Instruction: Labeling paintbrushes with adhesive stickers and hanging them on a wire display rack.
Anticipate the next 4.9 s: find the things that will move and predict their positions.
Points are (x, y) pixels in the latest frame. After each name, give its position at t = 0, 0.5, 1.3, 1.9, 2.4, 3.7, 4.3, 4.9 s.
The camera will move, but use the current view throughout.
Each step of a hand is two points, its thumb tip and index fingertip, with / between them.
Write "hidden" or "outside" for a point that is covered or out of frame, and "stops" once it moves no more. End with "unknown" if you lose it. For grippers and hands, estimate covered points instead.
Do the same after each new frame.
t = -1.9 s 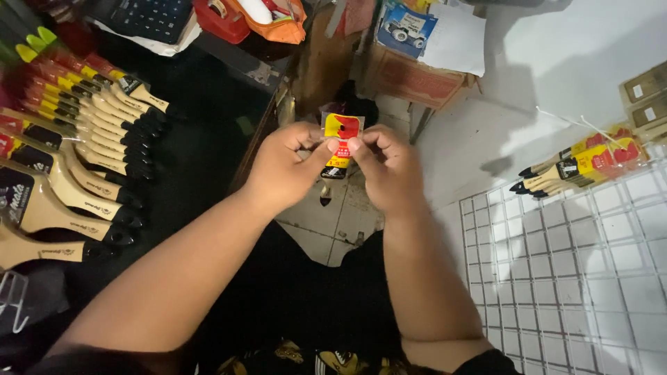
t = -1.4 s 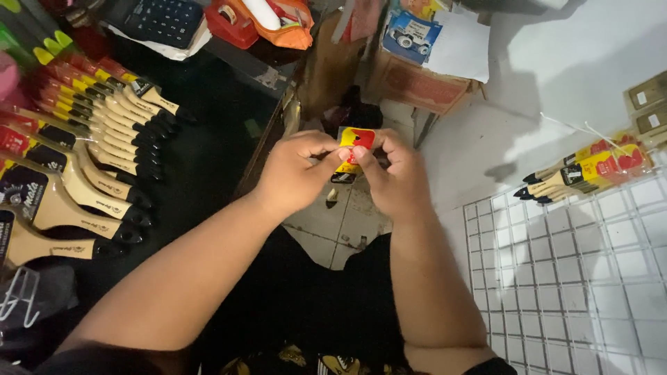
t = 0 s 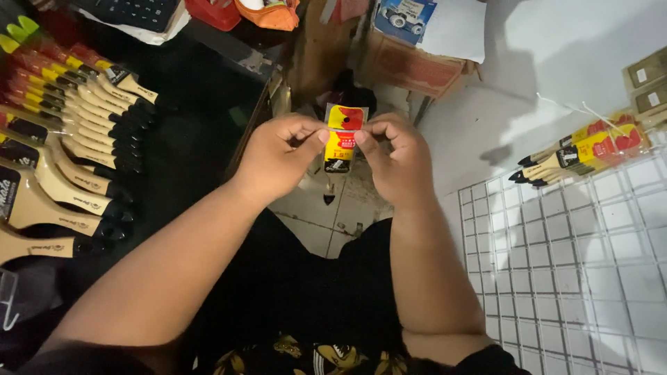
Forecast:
small paintbrush in red-yellow sleeve: (339, 154) (339, 152) (336, 153) (327, 156) (341, 164) (442, 153) (521, 126) (544, 128)
left hand: (323, 138)/(328, 137) (328, 138)/(323, 136) (327, 136)/(327, 135) (324, 133)/(321, 129) (336, 138)/(339, 137) (472, 122)/(470, 127) (557, 110)/(553, 111) (574, 111)/(568, 119)
right hand: (358, 129)/(361, 139) (351, 138)/(358, 138) (346, 135)/(355, 146) (330, 135)/(338, 140) (349, 133)/(353, 144) (496, 138)/(492, 142) (570, 135)/(563, 133) (590, 140)/(579, 140)

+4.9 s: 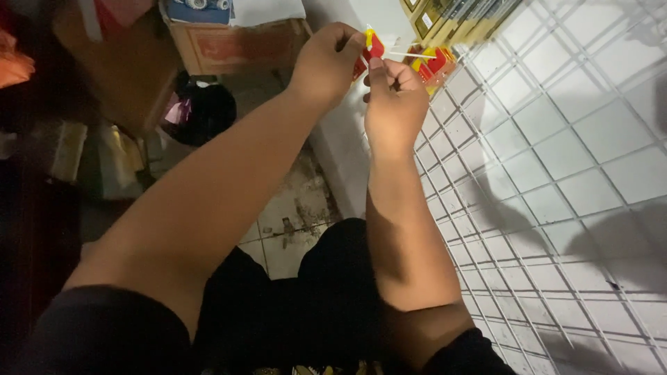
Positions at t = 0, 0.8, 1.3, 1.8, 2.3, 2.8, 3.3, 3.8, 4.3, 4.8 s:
small paintbrush in red-yellow sleeve: (362, 63) (385, 84) (402, 79) (405, 66) stops
left hand: (355, 40)/(360, 49) (382, 58)/(385, 46) (382, 94)/(397, 64) (322, 82)/(325, 64) (121, 119)/(105, 101) outside outside outside outside outside
right hand: (378, 65)/(372, 67) (413, 70)/(409, 73) (434, 74)/(429, 71) (371, 68)/(373, 70) (247, 78)/(254, 77) (58, 123)/(73, 120) outside outside outside outside

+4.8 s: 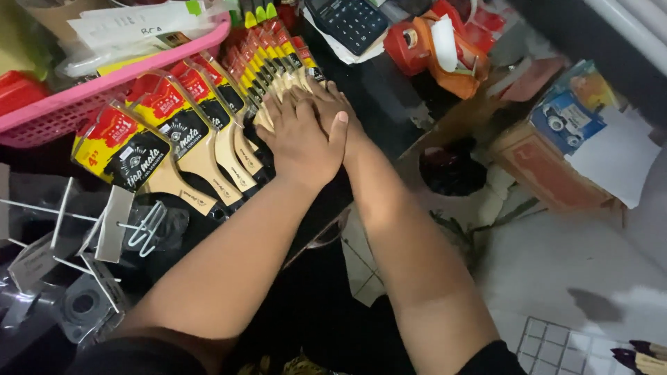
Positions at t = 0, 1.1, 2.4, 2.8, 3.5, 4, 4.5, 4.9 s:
small paintbrush in red-yellow sleeve: (314, 73) (392, 104) (403, 115) (420, 115) (389, 136) (425, 180) (466, 224) (473, 258)
small paintbrush in red-yellow sleeve: hidden (381, 95) (387, 113) stops
bunch of small packaged paintbrushes: (279, 85) (348, 106) (345, 111) (348, 112) (341, 124) stops
left hand: (346, 116)/(310, 108) (400, 159)/(371, 128) (379, 165)/(380, 141) (387, 171)/(376, 134) (389, 157)/(357, 107) (430, 195)/(433, 170) (475, 239)/(466, 220) (487, 240)/(488, 232)
right hand: (304, 116)/(295, 92) (361, 138)/(388, 108) (414, 152)/(415, 149) (424, 154)/(423, 151) (394, 189)/(391, 178) (437, 202)/(435, 191) (511, 221)/(497, 217) (509, 257)/(502, 254)

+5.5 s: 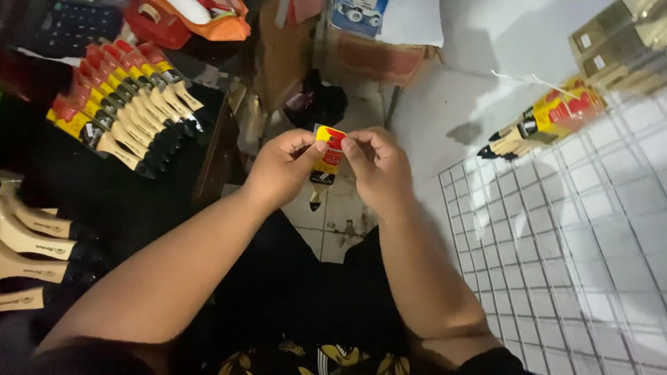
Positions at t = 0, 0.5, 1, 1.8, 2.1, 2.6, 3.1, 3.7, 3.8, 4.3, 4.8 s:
small paintbrush in red-yellow sleeve: (325, 167) (337, 188) (327, 180) (340, 150) (326, 134) (326, 134) (331, 132) (343, 137) (345, 141) (333, 134) (344, 149)
left hand: (321, 143)/(326, 152) (338, 157)/(341, 168) (328, 147)/(334, 159) (333, 167)/(330, 159) (329, 152)/(322, 145) (330, 151)/(321, 142) (323, 151)/(328, 141) (334, 161)/(339, 150) (334, 165)/(335, 143) (324, 140)/(326, 128) (347, 164)/(341, 148)
right hand: (342, 142)/(345, 143) (352, 161)/(352, 162) (350, 144)/(347, 153) (352, 139)/(353, 144) (338, 153)/(362, 130) (347, 152)/(409, 115) (375, 139)/(386, 149) (351, 144)/(355, 129) (353, 149)/(359, 135) (328, 185)/(446, 75) (353, 146)/(352, 135)

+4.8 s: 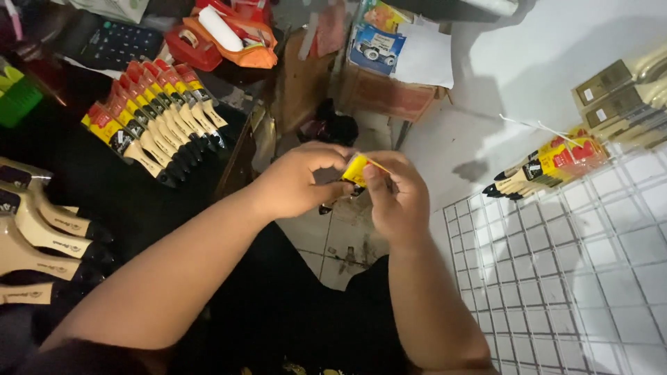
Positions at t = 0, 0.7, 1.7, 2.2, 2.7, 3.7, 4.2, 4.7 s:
small paintbrush in red-yellow sleeve: (354, 175) (350, 161) (354, 176) (357, 183) (359, 171) (362, 175) (366, 190) (390, 185)
left hand: (357, 189)/(351, 174) (345, 213)/(319, 103) (348, 176)/(349, 172) (349, 185)/(351, 182) (338, 186)/(342, 181) (340, 182)/(343, 176) (344, 201)/(346, 196) (392, 176)/(391, 177)
right hand: (363, 172)/(362, 162) (356, 148)/(353, 141) (360, 168)/(375, 176) (356, 186)/(364, 182) (353, 179)/(358, 177) (367, 176)/(373, 183) (406, 172)/(404, 182) (416, 171)/(415, 177)

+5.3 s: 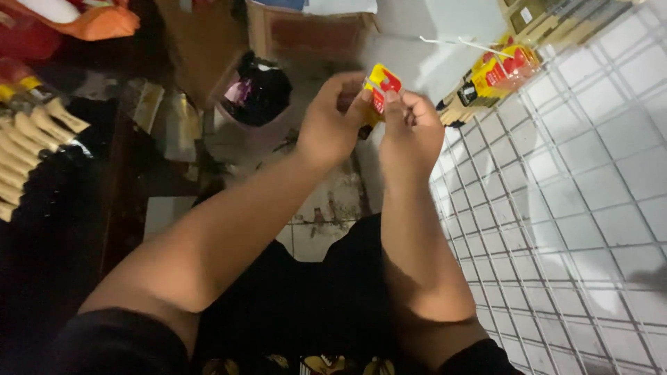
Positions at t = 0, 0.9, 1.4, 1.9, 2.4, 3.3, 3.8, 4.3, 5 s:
small paintbrush in red-yellow sleeve: (375, 104) (430, 68) (447, 77) (468, 93) stops
small paintbrush in red-yellow sleeve: (40, 96) (40, 96) (40, 96) (40, 96) (40, 96) (40, 96) (36, 96) (69, 89) (119, 85)
left hand: (371, 92)/(369, 80) (428, 93)/(443, 40) (435, 117)/(452, 60) (444, 142)/(463, 96) (404, 132)/(412, 96) (141, 151)/(112, 128) (99, 143)/(40, 124) (118, 144)/(71, 108) (102, 127)/(84, 110)
right hand: (389, 93)/(386, 97) (459, 60)/(450, 62) (470, 70)/(462, 72) (500, 91)/(493, 86) (477, 85)/(478, 86) (156, 98)/(164, 98) (50, 126)/(70, 109) (111, 106)/(96, 99) (152, 122)/(157, 102)

